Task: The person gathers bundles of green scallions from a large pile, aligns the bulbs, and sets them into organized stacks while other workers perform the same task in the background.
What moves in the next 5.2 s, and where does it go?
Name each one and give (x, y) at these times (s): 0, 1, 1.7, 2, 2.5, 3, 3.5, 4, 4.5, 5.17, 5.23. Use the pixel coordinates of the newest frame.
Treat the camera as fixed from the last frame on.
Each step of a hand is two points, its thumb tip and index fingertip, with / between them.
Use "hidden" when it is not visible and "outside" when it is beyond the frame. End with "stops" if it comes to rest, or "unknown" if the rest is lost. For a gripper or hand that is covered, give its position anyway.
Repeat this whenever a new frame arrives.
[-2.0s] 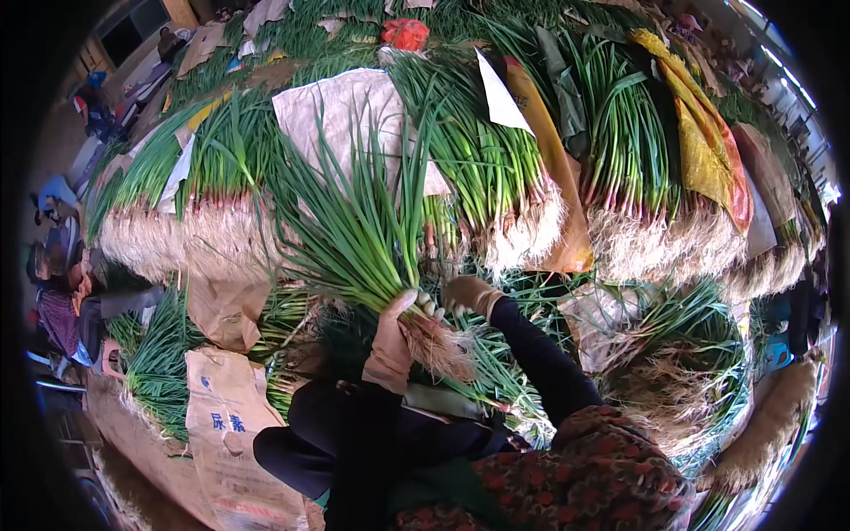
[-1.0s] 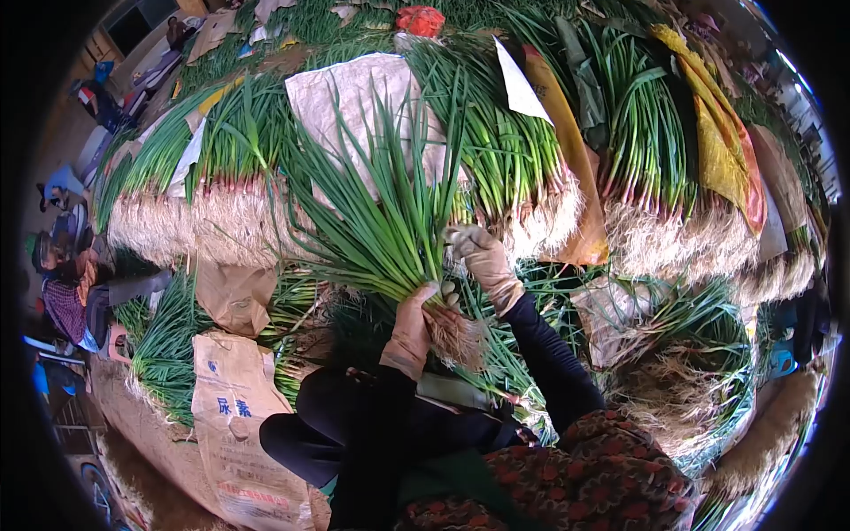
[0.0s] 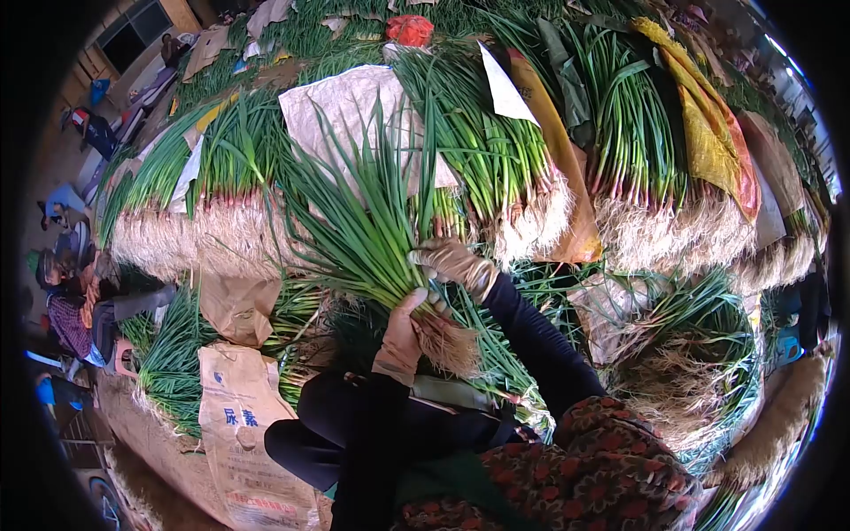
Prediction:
bunch of green scallions: (385, 263) (369, 247) (387, 247) (398, 250) (392, 254) (353, 250) (402, 252) (404, 253) (409, 262) (363, 258) (352, 259)
left hand: (420, 289)/(429, 287) (394, 276)/(410, 265) (420, 281)/(435, 268) (437, 285)/(450, 281) (421, 287)/(432, 282) (361, 284)/(381, 263) (434, 284)/(446, 275) (433, 286)/(448, 278) (438, 292)/(450, 288) (360, 293)/(377, 288) (335, 295)/(356, 285)
right hand: (413, 254)/(417, 263) (497, 259)/(504, 244) (498, 210)/(509, 210) (461, 289)/(459, 279) (436, 256)/(431, 266) (452, 266)/(456, 260) (492, 272)/(495, 263) (510, 260)/(517, 260) (457, 280)/(450, 282) (423, 303)/(424, 305) (439, 336)/(441, 333)

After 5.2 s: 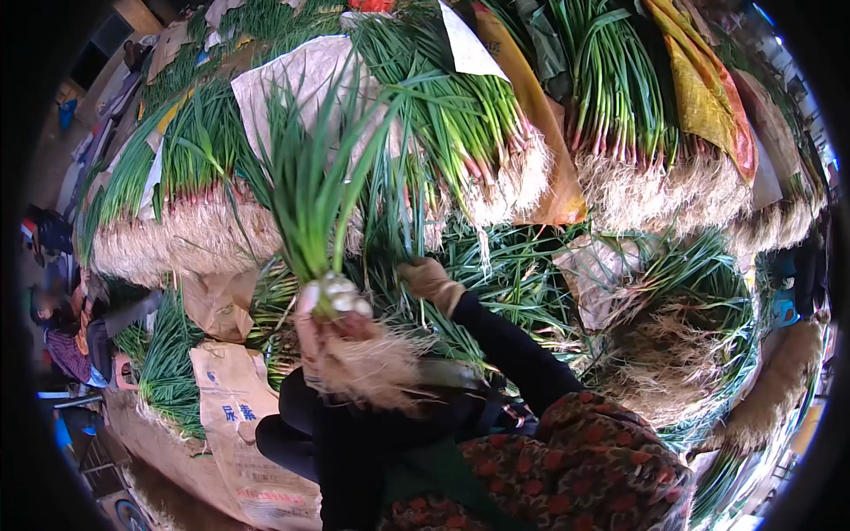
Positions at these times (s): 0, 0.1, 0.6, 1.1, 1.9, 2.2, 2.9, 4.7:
bunch of green scallions: (313, 247) (301, 249) (305, 255) (329, 249) (293, 259) (330, 251) (327, 247) (300, 239)
left hand: (314, 285)/(333, 278) (288, 291)/(308, 277) (311, 286)/(335, 274) (351, 278)/(370, 272) (293, 289)/(310, 273) (363, 275)/(382, 267) (357, 266)/(375, 255) (312, 287)/(335, 269)
right hand: (395, 281)/(396, 283) (417, 314)/(419, 309) (366, 252)/(366, 248) (421, 279)/(419, 266) (383, 275)/(385, 278) (413, 244)/(407, 246) (724, 341)/(733, 340) (438, 274)/(432, 274)

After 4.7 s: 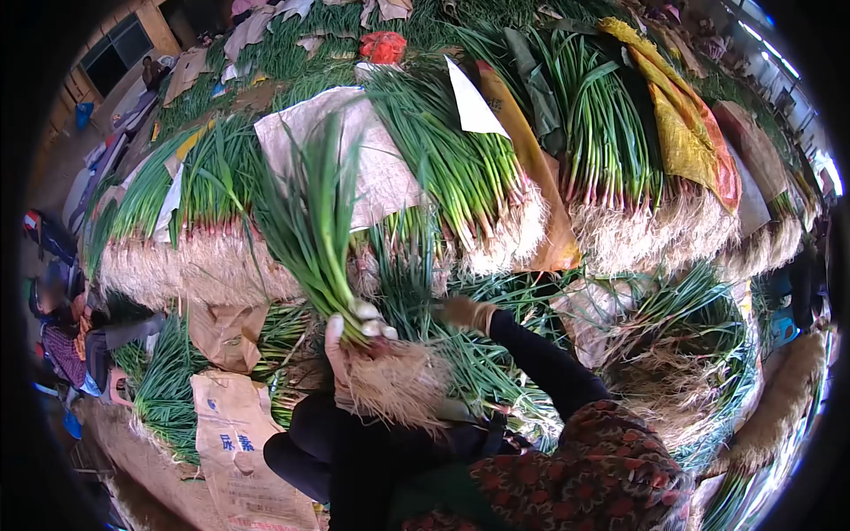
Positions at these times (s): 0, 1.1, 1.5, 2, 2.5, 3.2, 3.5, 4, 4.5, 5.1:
bunch of green scallions: (327, 276) (363, 282) (365, 282) (359, 281) (371, 279) (384, 283) (374, 281) (317, 285) (359, 283) (358, 284)
left hand: (335, 319)/(358, 304) (392, 307)/(406, 297) (389, 310)/(407, 301) (373, 306)/(401, 290) (401, 305)/(417, 296) (415, 312)/(432, 307) (398, 309)/(421, 305) (326, 315)/(347, 286) (390, 303)/(407, 294) (373, 307)/(395, 295)
right hand: (445, 316)/(439, 316) (421, 320)/(424, 316) (399, 275)/(397, 277) (456, 253)/(460, 245) (445, 312)/(443, 302) (436, 283)/(436, 285) (440, 280)/(429, 293) (448, 327)/(450, 326) (433, 326)/(423, 324) (450, 303)/(441, 292)

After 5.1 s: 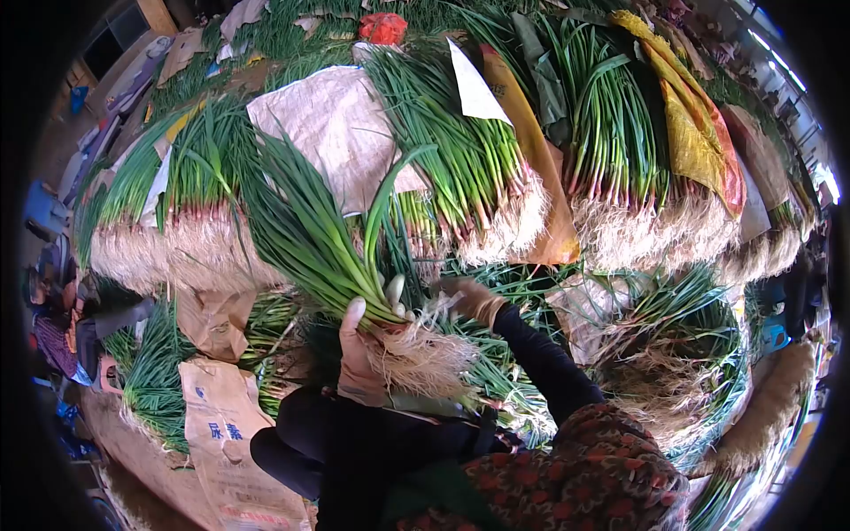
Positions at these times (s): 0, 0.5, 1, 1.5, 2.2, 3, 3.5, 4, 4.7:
bunch of green scallions: (348, 276) (359, 273) (369, 278) (353, 277) (359, 270) (356, 271) (368, 271) (369, 272) (350, 276)
left hand: (363, 302)/(388, 288) (390, 298)/(413, 294) (402, 306)/(411, 301) (378, 304)/(401, 298) (384, 298)/(412, 286) (376, 299)/(407, 287) (396, 299)/(419, 292) (391, 302)/(412, 295) (351, 303)/(389, 283)
right hand: (443, 294)/(435, 282) (429, 317)/(420, 307) (413, 267)/(416, 265) (416, 258)/(404, 269) (457, 219)/(455, 212) (444, 244)/(447, 237) (445, 309)/(432, 305) (407, 268)/(402, 273) (436, 294)/(435, 293)

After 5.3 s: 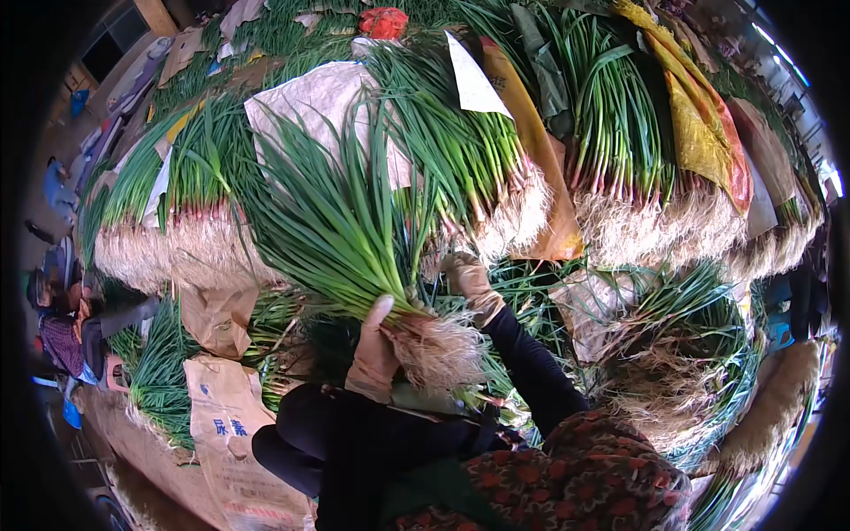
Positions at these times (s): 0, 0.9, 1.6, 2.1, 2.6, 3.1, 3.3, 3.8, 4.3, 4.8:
bunch of green scallions: (361, 271) (372, 270) (370, 273) (361, 272) (335, 277) (366, 268) (374, 273) (348, 280) (358, 268) (362, 272)
left hand: (386, 300)/(409, 295) (393, 298)/(413, 288) (388, 302)/(410, 294) (373, 302)/(402, 295) (344, 311)/(382, 290) (394, 298)/(415, 293) (397, 302)/(421, 302) (349, 311)/(390, 287) (389, 301)/(411, 295) (383, 299)/(412, 293)
right hand: (440, 269)/(435, 270) (434, 279)/(424, 279) (408, 258)/(406, 264) (394, 251)/(394, 267) (450, 244)/(453, 231) (430, 283)/(424, 281) (418, 264)/(417, 263) (416, 296)/(411, 282) (446, 273)/(446, 268) (403, 267)/(395, 277)

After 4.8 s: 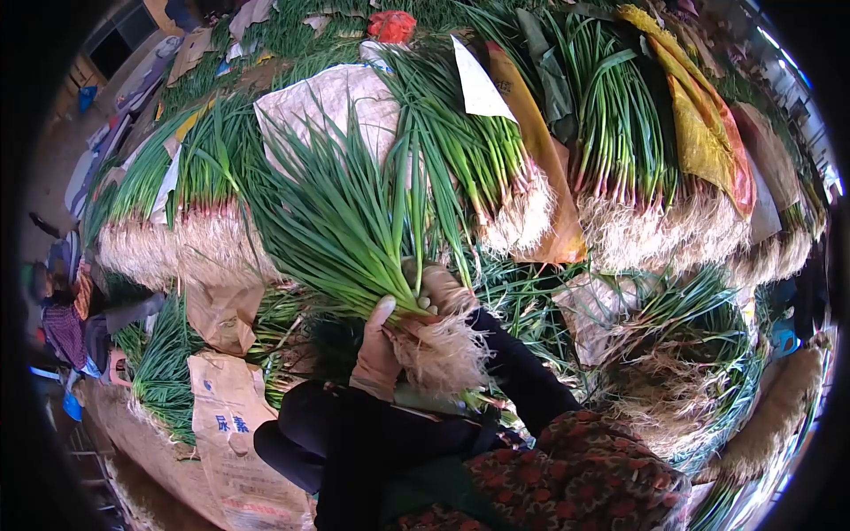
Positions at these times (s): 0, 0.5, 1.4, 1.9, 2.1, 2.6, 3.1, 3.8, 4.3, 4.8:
left hand: (386, 297)/(416, 292) (391, 297)/(427, 294) (381, 301)/(418, 294) (373, 305)/(409, 292) (379, 305)/(412, 301) (390, 298)/(413, 291) (367, 300)/(402, 286) (377, 296)/(415, 287) (392, 300)/(424, 295) (379, 302)/(409, 299)
right hand: (407, 266)/(399, 276) (464, 266)/(469, 263) (430, 270)/(420, 276) (415, 278)/(411, 282) (419, 263)/(412, 273) (410, 257)/(403, 266) (470, 282)/(475, 275) (482, 221)/(488, 217) (437, 298)/(427, 285) (425, 249)/(415, 265)

